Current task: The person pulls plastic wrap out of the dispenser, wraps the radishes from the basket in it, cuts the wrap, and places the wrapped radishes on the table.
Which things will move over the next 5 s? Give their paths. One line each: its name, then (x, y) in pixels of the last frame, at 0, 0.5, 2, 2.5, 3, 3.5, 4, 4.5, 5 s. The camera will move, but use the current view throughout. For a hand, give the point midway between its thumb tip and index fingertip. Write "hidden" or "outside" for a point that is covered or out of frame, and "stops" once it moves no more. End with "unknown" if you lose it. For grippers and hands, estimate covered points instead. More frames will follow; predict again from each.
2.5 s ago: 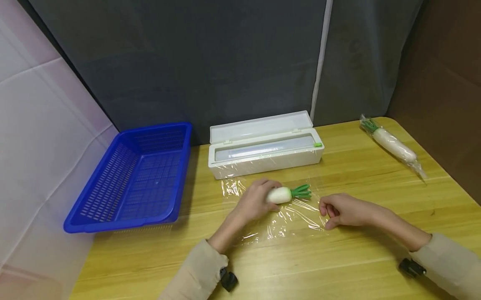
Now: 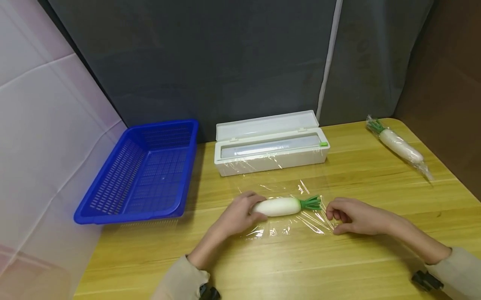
left hand: (257, 207) (257, 199) (249, 203) (242, 208) (230, 223) (230, 243) (226, 242) (225, 236) (224, 237)

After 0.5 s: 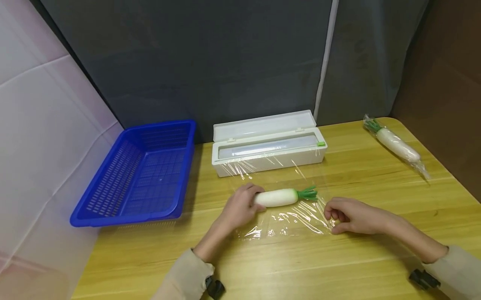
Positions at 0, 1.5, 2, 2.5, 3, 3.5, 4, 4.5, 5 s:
left hand: (255, 199) (247, 203) (240, 208) (228, 224) (228, 244) (224, 243) (223, 237) (222, 238) (218, 227)
right hand: (318, 224) (318, 224) (318, 224) (322, 229) (322, 228) (322, 224) (321, 225) (321, 224) (323, 211)

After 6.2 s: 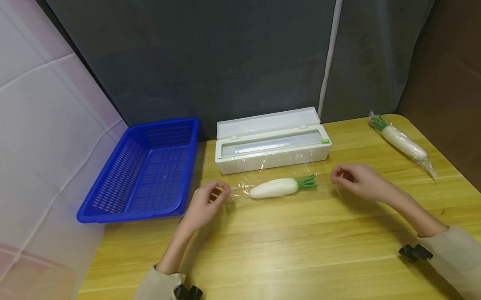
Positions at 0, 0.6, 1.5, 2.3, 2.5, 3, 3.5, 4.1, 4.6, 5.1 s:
left hand: (219, 191) (220, 180) (221, 178) (224, 189) (223, 190) (225, 190) (227, 188) (224, 181) (230, 174) (239, 166)
right hand: (321, 179) (315, 168) (312, 165) (310, 175) (311, 177) (309, 179) (310, 177) (315, 166) (321, 146) (310, 141)

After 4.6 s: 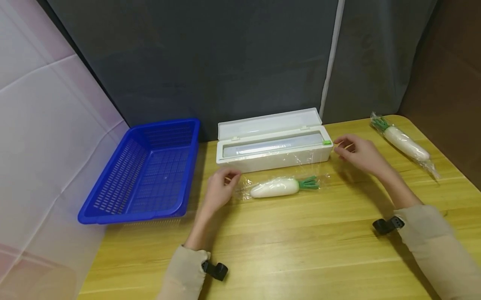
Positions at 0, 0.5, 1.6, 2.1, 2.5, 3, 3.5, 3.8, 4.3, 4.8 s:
left hand: (231, 175) (241, 167) (274, 163) (291, 157) (300, 153) (310, 149) (313, 142) stops
right hand: (322, 147) (312, 142) stops

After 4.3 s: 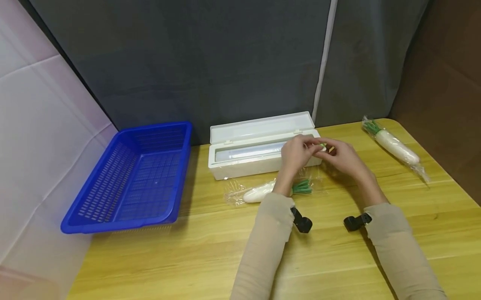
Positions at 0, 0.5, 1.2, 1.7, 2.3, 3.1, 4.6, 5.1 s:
green sliding cutter: (321, 146) (321, 146) (318, 147) (316, 147) (315, 147) (310, 148) (298, 149) (292, 151)
left hand: (309, 145) (306, 145) (305, 145) (304, 146) (304, 146) (300, 147) (286, 149) (281, 149)

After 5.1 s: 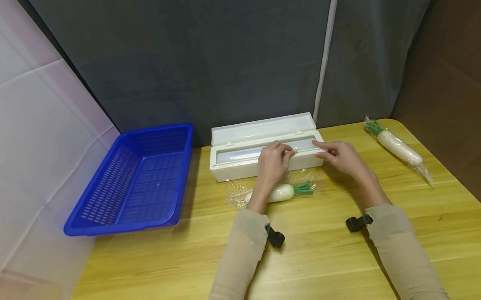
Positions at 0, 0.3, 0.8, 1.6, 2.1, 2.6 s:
green sliding cutter: (294, 152) (288, 153) (284, 153) (274, 155) (271, 155) (269, 155)
left hand: (282, 151) (278, 151) (273, 152) (263, 154) (259, 154) (257, 154)

